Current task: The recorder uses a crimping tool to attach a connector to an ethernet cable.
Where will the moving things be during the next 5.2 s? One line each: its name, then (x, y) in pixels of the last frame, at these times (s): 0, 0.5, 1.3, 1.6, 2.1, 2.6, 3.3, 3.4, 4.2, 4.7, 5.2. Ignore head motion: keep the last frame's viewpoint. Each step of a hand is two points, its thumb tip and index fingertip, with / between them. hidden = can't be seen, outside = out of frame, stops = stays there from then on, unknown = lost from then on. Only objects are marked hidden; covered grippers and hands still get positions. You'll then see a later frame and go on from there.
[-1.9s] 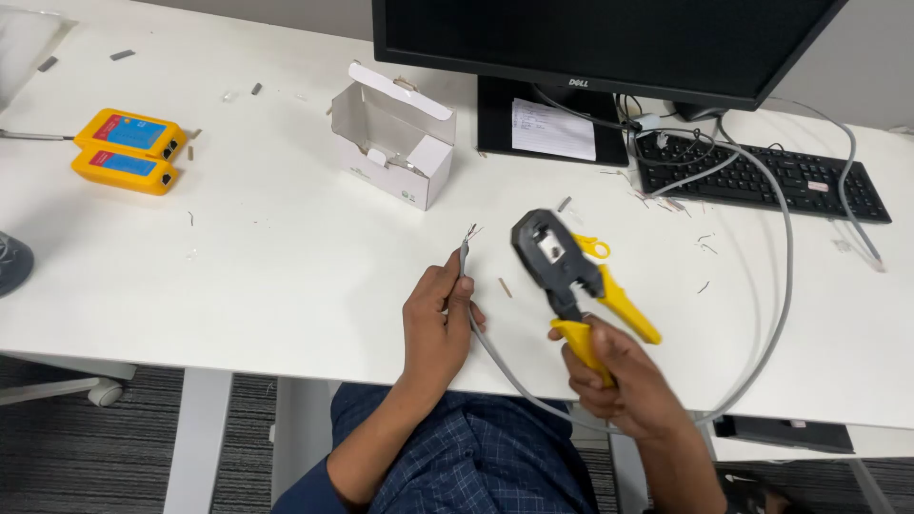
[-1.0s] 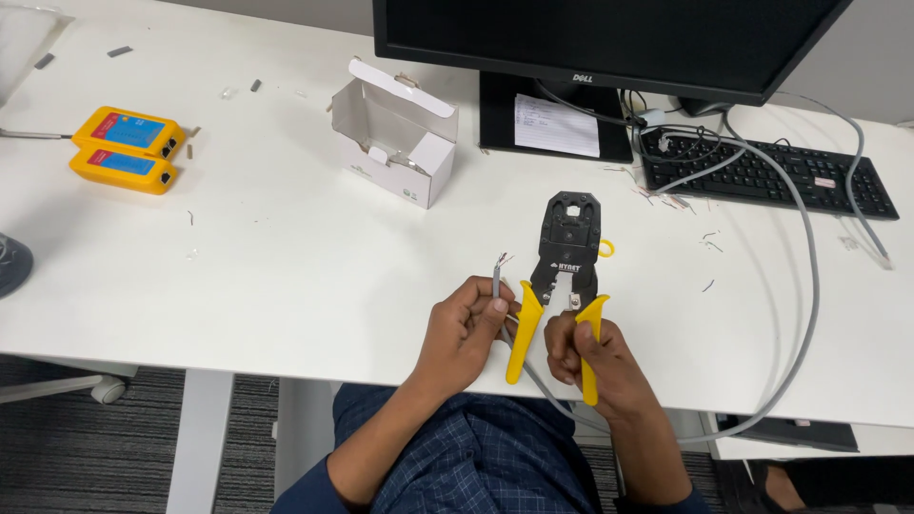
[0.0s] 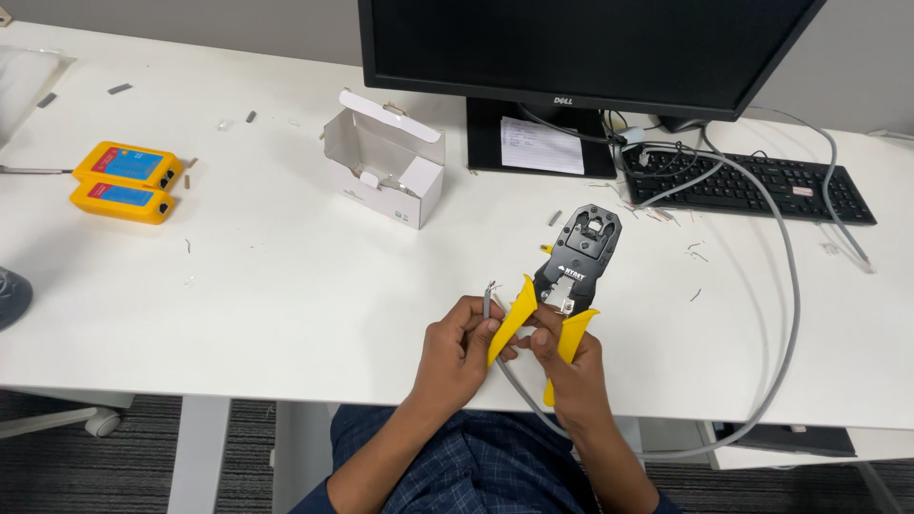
black crimping tool with yellow handles: (567, 283) (567, 284) (610, 286) (604, 289) (584, 292) (562, 294) (562, 300) (560, 300) (554, 298) stops
grey ethernet cable with stripped end: (797, 311) (801, 316) (800, 315) (800, 319) (787, 311) (766, 305) (766, 308) (765, 307) (799, 331) (814, 344) (816, 345)
left hand: (496, 320)/(502, 314) (499, 320)/(506, 310) (494, 311)/(502, 303) (493, 313)/(499, 295) (493, 312)/(487, 283) (500, 317)/(504, 294) (503, 327)/(505, 315) (504, 328)/(506, 317) (505, 328)/(505, 311) (515, 339)/(513, 330) (514, 338)/(510, 329)
right hand: (540, 328)/(521, 303) (523, 354)/(511, 300) (558, 350)/(558, 299) (559, 356)/(553, 304) (581, 371)/(538, 322) (569, 366)/(521, 331) (546, 377)/(520, 325) (542, 377)/(519, 325) (565, 318)/(512, 328) stops

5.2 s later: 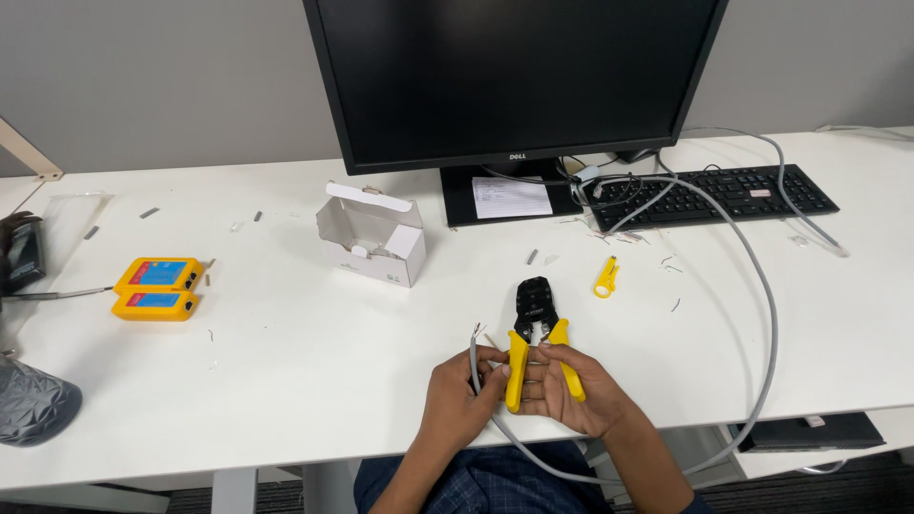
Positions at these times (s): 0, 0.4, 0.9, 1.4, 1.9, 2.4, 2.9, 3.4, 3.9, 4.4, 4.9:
grey ethernet cable with stripped end: (775, 328) (774, 330) (774, 330) (775, 330) (775, 327) (776, 324) (774, 319) (770, 317) (763, 313) stops

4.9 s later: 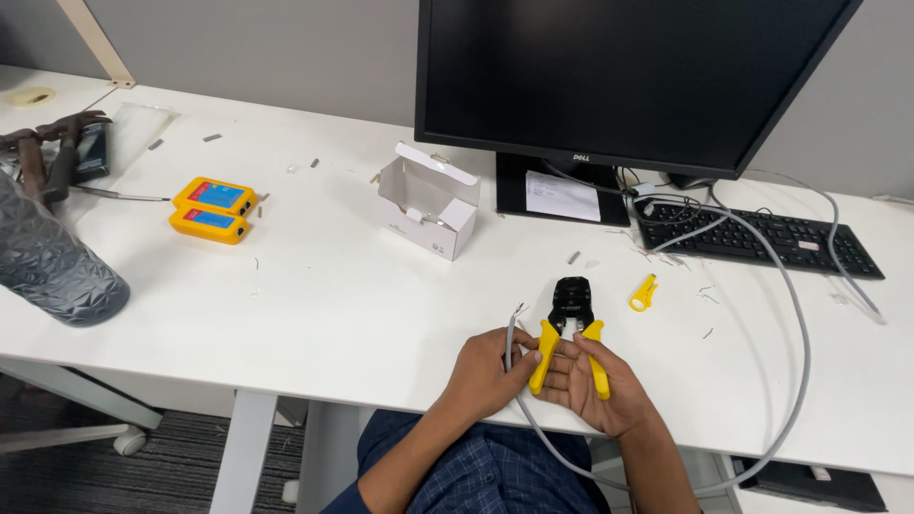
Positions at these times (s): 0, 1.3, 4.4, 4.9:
grey ethernet cable with stripped end: (807, 354) (808, 350) (518, 344) (516, 347)
left hand: (536, 355)/(530, 347) (539, 354)/(533, 347) (531, 370)/(524, 338) (385, 317)/(387, 297)

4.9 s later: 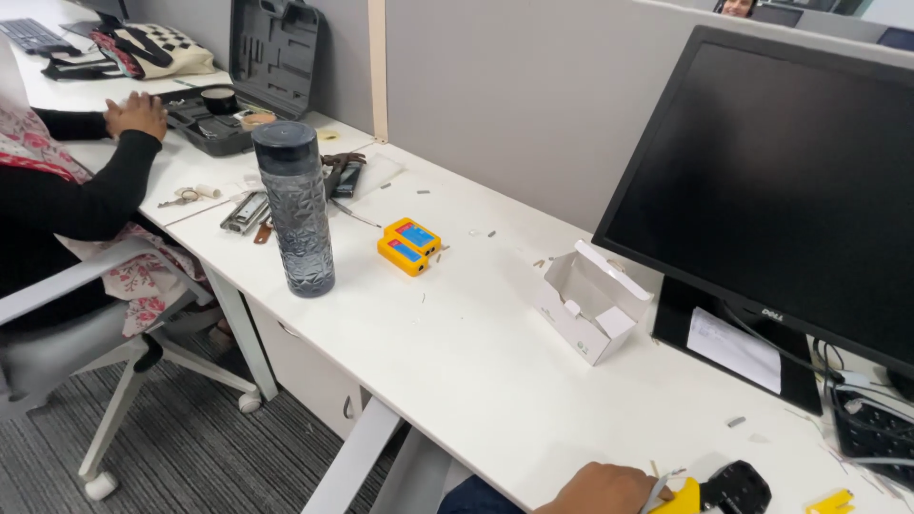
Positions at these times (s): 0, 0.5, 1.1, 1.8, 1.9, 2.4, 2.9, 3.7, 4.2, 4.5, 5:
black crimping tool with yellow handles: (725, 494) outside (705, 489) (719, 484) (742, 490) outside outside (666, 485) outside (767, 507) (734, 490)
grey ethernet cable with stripped end: (654, 494) outside outside outside outside outside outside outside outside outside outside
left hand: (528, 395)/(533, 378) (486, 399)/(497, 385) (646, 510)/(650, 474) outside/(657, 495) outside/(671, 500) (649, 472)/(633, 496) (635, 445)/(642, 482) (635, 451)/(655, 445) (664, 488)/(683, 482) (664, 482)/(682, 474) (649, 463)/(663, 453)

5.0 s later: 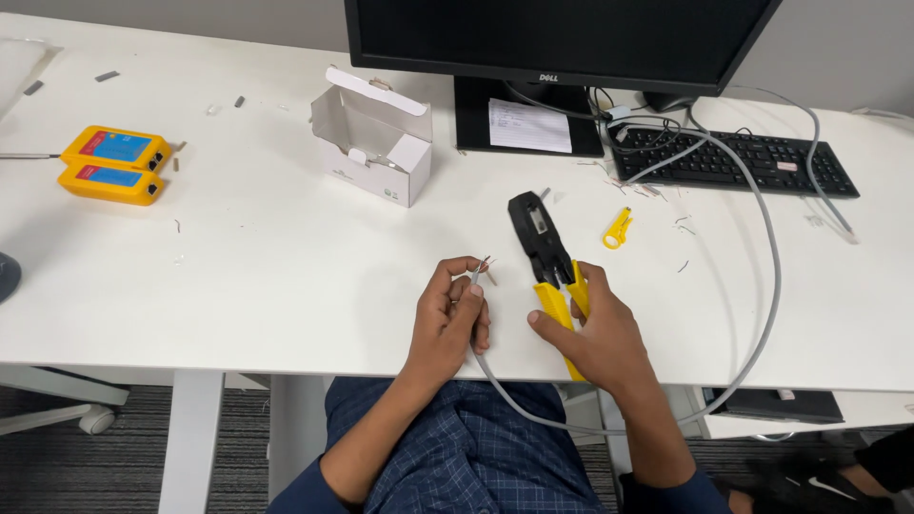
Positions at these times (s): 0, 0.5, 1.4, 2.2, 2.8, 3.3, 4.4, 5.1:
black crimping tool with yellow handles: (550, 267) (520, 279) (515, 278) (515, 267) stops
grey ethernet cable with stripped end: (777, 286) (776, 293) (802, 302) (815, 299) (812, 291) (808, 286) (802, 284) (799, 282)
left hand: (477, 286)/(487, 270) (471, 291)/(479, 273) (494, 307)/(495, 286) (494, 299)/(496, 291) (490, 294)/(492, 297) (494, 299)/(496, 282) (476, 285)/(486, 297) (475, 288)/(471, 313)
right hand: (530, 318)/(570, 269) (510, 329)/(561, 280) (510, 330)/(561, 279) (501, 297)/(499, 298) (504, 294)/(501, 299) (503, 295)/(499, 298) (487, 322)/(482, 316) (483, 333)/(486, 330)

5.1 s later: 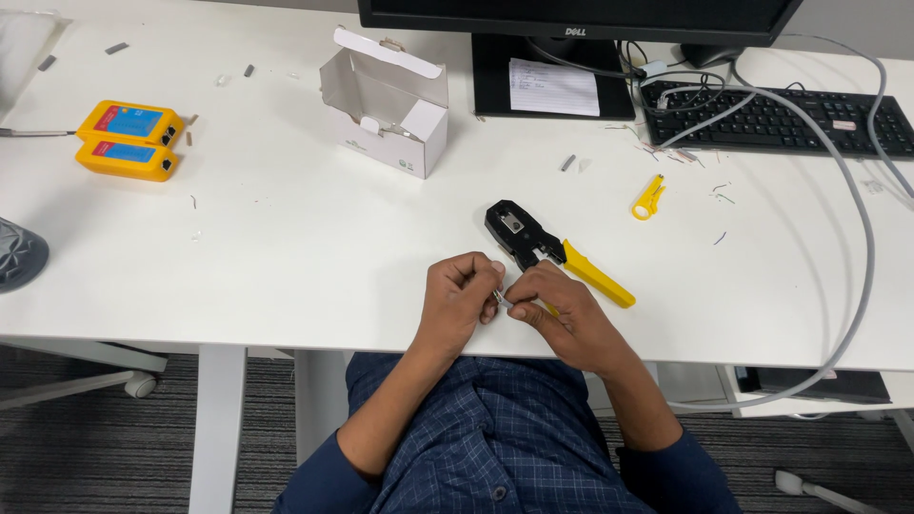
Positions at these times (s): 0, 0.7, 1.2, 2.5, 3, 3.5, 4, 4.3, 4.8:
black crimping tool with yellow handles: (538, 246) (538, 246) (538, 246) (538, 246) (538, 246) (535, 252) (582, 216) (606, 217) (568, 236)
grey ethernet cable with stripped end: (871, 257) (872, 254) (871, 256) (866, 254) (870, 258) (847, 254) (849, 256) (855, 256) (835, 253)
left hand: (500, 266)/(496, 292) (517, 280)/(513, 277) (519, 277)/(516, 268) (528, 291)/(515, 283) (528, 282)/(524, 272) (479, 249)/(490, 253) (482, 252)/(498, 237) (491, 259)/(505, 256) (505, 266)/(510, 267)
right hand: (509, 312)/(512, 310) (521, 291)/(516, 283) (522, 288)/(519, 279) (533, 302)/(527, 292) (527, 291)/(526, 279) (541, 324)/(577, 249) (604, 274)/(592, 230) (650, 303)/(553, 250) (611, 322)/(541, 264)

